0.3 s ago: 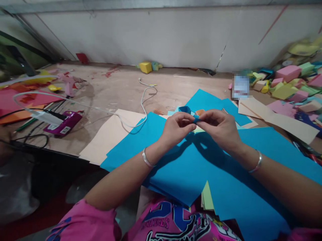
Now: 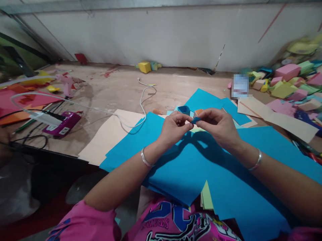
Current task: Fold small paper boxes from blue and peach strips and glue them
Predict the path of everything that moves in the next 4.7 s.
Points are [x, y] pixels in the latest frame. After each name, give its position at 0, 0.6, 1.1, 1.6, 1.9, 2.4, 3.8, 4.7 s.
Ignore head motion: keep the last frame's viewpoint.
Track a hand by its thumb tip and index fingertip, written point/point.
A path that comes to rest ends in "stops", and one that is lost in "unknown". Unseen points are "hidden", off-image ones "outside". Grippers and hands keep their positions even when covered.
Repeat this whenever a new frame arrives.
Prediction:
small blue paper strip: [195, 121] [196, 120] [197, 120] [197, 122] [197, 121] [197, 125] [197, 117] [201, 124]
left hand: [194, 126]/[193, 124] [192, 127]/[195, 115] [195, 127]/[197, 120] [195, 126]/[196, 124] [196, 126]/[196, 123] [196, 126]/[200, 129] [194, 125]/[198, 128] [199, 125]/[202, 129]
right hand: [195, 123]/[198, 119] [197, 121]/[200, 119] [198, 121]/[203, 123] [197, 122]/[203, 125] [196, 122]/[202, 126] [194, 125]/[200, 127] [201, 120]/[196, 118] unknown

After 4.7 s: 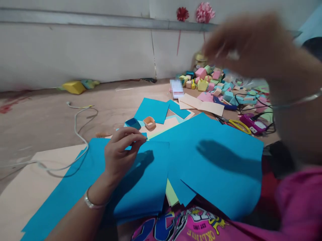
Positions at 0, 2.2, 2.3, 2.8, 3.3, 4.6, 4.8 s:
small blue paper strip: [144, 137] [151, 146] [149, 145] [152, 140] [154, 144] [154, 148] [154, 148]
red and yellow scissors: [229, 123] [222, 145] [208, 155] [194, 143] [165, 130] [163, 133] [163, 133]
left hand: [143, 138]/[146, 140] [146, 154]/[151, 157] [144, 153]/[149, 155] [155, 151]/[151, 147] [155, 148]/[149, 146] [157, 153]/[155, 152] [157, 151]/[154, 150]

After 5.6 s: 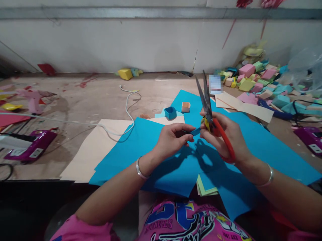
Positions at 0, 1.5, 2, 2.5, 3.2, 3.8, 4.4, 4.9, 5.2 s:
small blue paper strip: [196, 132] [192, 132] [184, 125] [184, 127] [184, 128] [185, 129] [182, 123] [178, 120] [181, 121]
red and yellow scissors: [210, 119] [200, 122] [207, 135] [205, 136] [206, 136] [207, 138] [245, 128] [274, 120] [274, 120]
left hand: [196, 137]/[195, 131] [194, 133]/[192, 132] [187, 125]/[183, 125] [187, 128]/[185, 127] [188, 129]/[187, 130] [190, 130]/[189, 132] [185, 123]/[181, 123] [180, 119]/[177, 119] [182, 119]/[179, 119]
right hand: [200, 131]/[201, 117] [196, 134]/[195, 117] [209, 144]/[202, 132] [205, 145]/[198, 132] [205, 146]/[199, 132] [207, 147]/[201, 136] unknown

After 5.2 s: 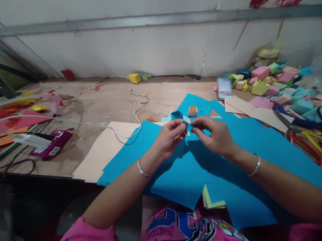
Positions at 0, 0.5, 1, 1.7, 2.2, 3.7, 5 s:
small blue paper strip: [188, 127] [190, 126] [190, 128] [193, 130] [193, 130] [193, 133] [191, 128]
left hand: [189, 125]/[186, 125] [193, 127]/[189, 127] [192, 126]/[187, 126] [196, 130]/[192, 130] [195, 131]/[192, 130] [196, 139]/[193, 136] [192, 133]/[190, 134]
right hand: [194, 129]/[193, 127] [194, 130]/[191, 125] [195, 131]/[191, 127] [191, 134]/[193, 132] [192, 134]/[195, 132] [198, 132]/[196, 135] [195, 136]/[187, 136]

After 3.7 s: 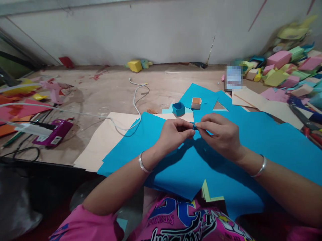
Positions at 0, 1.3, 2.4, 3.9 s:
left hand: [197, 133]/[194, 130] [193, 127]/[191, 128] [192, 127]/[194, 130] [194, 122]/[192, 122]
right hand: [200, 126]/[197, 129] [196, 131]/[188, 130] [196, 128]/[196, 131] [195, 121]/[197, 129]

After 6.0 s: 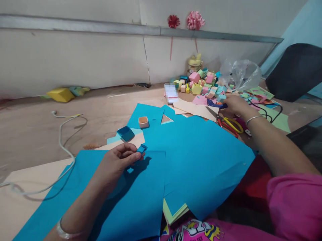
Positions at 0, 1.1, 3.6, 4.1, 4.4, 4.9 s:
small blue paper strip: [142, 150] [136, 152] [171, 147] [166, 141] [157, 137] [157, 140]
blue hot glue gun: [218, 104] [193, 161] hidden hidden hidden [193, 154]
pink paper square: [201, 100] [173, 147] stops
left hand: [144, 152]/[136, 151] [140, 154]/[136, 154] [167, 153]/[167, 156] [165, 148]/[163, 149] [157, 142]/[154, 146] [153, 145]/[154, 152]
right hand: [221, 100]/[222, 96] [214, 154]/[198, 144] unknown

